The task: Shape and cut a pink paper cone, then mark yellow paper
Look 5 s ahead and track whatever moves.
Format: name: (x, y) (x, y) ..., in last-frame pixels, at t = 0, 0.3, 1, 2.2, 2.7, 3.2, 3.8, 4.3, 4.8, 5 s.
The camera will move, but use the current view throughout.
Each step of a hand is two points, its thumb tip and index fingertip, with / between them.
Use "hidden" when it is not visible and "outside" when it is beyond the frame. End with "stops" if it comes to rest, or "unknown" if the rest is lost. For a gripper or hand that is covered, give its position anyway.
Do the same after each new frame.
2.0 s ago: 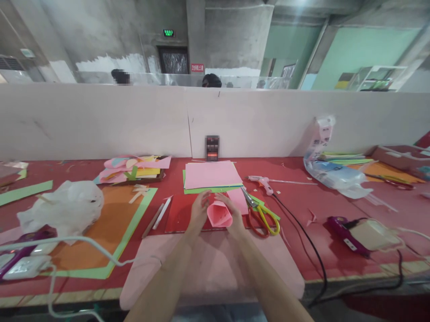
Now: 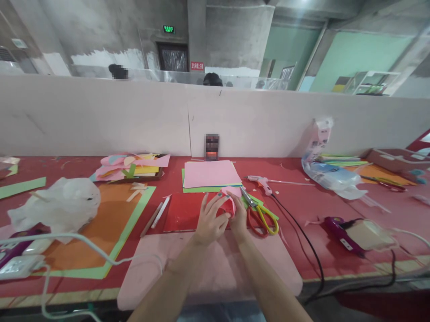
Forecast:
pink paper cone: (229, 205) (234, 201) (243, 194) (246, 191) (239, 188) (235, 191) (230, 201) stops
left hand: (226, 215)/(231, 217) (219, 213)/(222, 201) (215, 198)/(218, 199) (223, 201)/(224, 212) (227, 205)/(227, 214) (230, 207)/(229, 213) (210, 199)/(213, 193) (228, 215)/(234, 210) (228, 213)/(232, 215) (230, 214)/(232, 217)

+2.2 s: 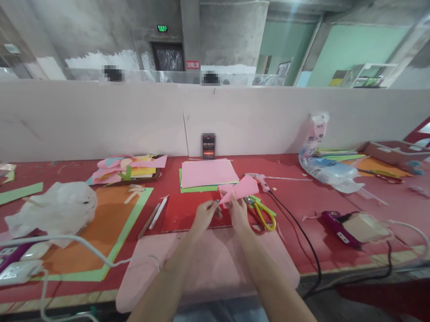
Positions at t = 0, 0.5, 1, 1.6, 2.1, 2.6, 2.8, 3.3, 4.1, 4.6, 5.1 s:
pink paper cone: (242, 189) (235, 186) (231, 189) (226, 199) (224, 200) (225, 201) (225, 201) (225, 202) (249, 194) (249, 193) (252, 194)
pink paper offcut: (225, 190) (225, 190) (225, 190) (225, 190) (225, 190) (225, 190) (225, 190) (225, 190) (225, 190) (224, 197) (210, 190)
left hand: (219, 200)/(220, 210) (223, 203)/(223, 212) (226, 205)/(225, 211) (206, 198)/(209, 191) (224, 214)/(230, 208) (224, 211)/(228, 213) (226, 212)/(228, 215) (228, 214)/(228, 216) (211, 197)/(213, 192) (219, 204)/(219, 202) (203, 194)/(201, 193)
right hand: (233, 194)/(230, 191) (227, 197)/(224, 193) (227, 198)/(223, 194) (229, 202)/(230, 191) (231, 202)/(224, 192) (229, 205)/(224, 191) (229, 206)/(224, 191) (226, 205)/(224, 191) (237, 193)/(236, 186) (244, 191)/(241, 184) (250, 193)/(246, 186)

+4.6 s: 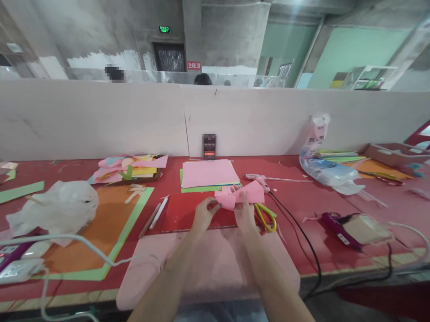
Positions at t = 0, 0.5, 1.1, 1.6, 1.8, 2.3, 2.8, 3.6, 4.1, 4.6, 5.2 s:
pink paper cone: (250, 193) (253, 195) (247, 193) (244, 193) (241, 193) (237, 193) (234, 197) (231, 198) (230, 197) (227, 197) (224, 191)
pink paper offcut: (226, 198) (211, 190) (211, 180) stops
left hand: (220, 205)/(220, 202) (204, 194)/(202, 193) (218, 202)/(220, 196) (222, 202)/(222, 205) (225, 204)/(223, 207) (225, 205)/(224, 199) (226, 206)/(223, 214) (225, 205)/(225, 210) (224, 204)/(223, 206) (221, 204)/(214, 211) (220, 199)/(218, 195)
right hand: (245, 192)/(242, 184) (251, 193)/(247, 186) (243, 192)/(239, 187) (238, 194)/(237, 189) (234, 195)/(234, 194) (233, 196)/(230, 191) (231, 196)/(229, 192) (228, 198)/(227, 191) (230, 197)/(229, 192) (233, 195)/(232, 192) (237, 194)/(236, 194)

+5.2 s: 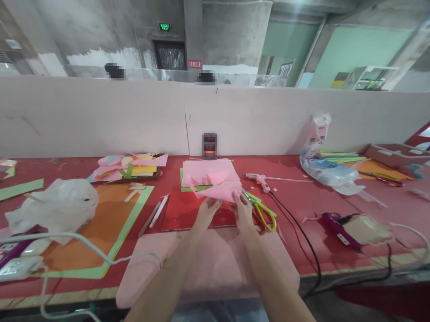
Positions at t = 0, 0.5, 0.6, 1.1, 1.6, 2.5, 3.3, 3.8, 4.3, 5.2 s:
pink paper cone: (224, 191) (215, 195) (215, 195) (210, 195) (206, 192) (211, 195) (209, 194) (207, 194) (202, 193) (204, 195)
yellow and red handled scissors: (259, 211) (259, 211) (259, 211) (259, 211) (259, 211) (259, 211) (259, 211) (259, 211) (250, 206) (242, 201)
left hand: (219, 199)/(217, 194) (216, 198)/(212, 195) (216, 198)/(213, 195) (211, 195)/(209, 194) (207, 193)/(206, 189) (211, 196)/(208, 190) (210, 195)/(208, 192) (208, 195)/(206, 192) stops
right hand: (237, 193)/(235, 193) (229, 194)/(225, 195) (228, 194)/(226, 195) (222, 198)/(221, 201) (226, 196)/(226, 190) (227, 195)/(228, 197) (221, 199)/(221, 203) (222, 198)/(222, 202) (262, 218)/(262, 211) unknown

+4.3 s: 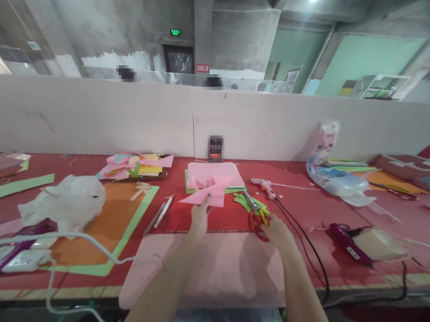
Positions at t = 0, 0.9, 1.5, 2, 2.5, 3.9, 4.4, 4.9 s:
pink paper cone: (208, 196) (209, 197) (203, 179) (208, 176) (206, 178) (211, 176) stops
yellow and red handled scissors: (257, 212) (247, 207) (239, 202) (234, 208) hidden (235, 208) hidden hidden
left hand: (210, 196)/(207, 193) (211, 197)/(209, 195) (206, 176)/(202, 175) (211, 172)/(207, 172) (207, 176)/(204, 175) (218, 172)/(213, 172) stops

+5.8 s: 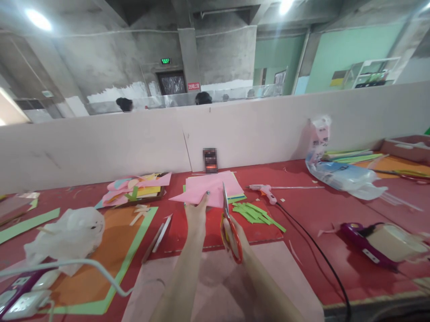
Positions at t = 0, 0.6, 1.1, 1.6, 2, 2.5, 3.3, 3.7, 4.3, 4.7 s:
pink paper cone: (203, 195) (202, 195) (201, 197) (200, 205) (202, 208) stops
yellow and red handled scissors: (229, 223) (228, 223) (233, 221) (227, 221) (249, 202) (264, 208) (275, 217) stops
pink paper offcut: hidden hidden hidden (218, 204) (218, 204) (218, 204) (218, 204) (218, 204) (252, 176) (285, 195)
left hand: (209, 193)/(205, 191) (208, 193)/(204, 190) (200, 196)/(199, 192) (195, 207)/(198, 202) (199, 210)/(200, 206) stops
right hand: (224, 219)/(224, 225) (222, 220)/(224, 227) (229, 215)/(230, 227) (224, 221)/(230, 228) (255, 213)/(262, 206) (268, 215)/(271, 207) (249, 204)/(247, 204) (231, 203)/(231, 203) (255, 185)/(257, 188) (232, 198)/(229, 197)

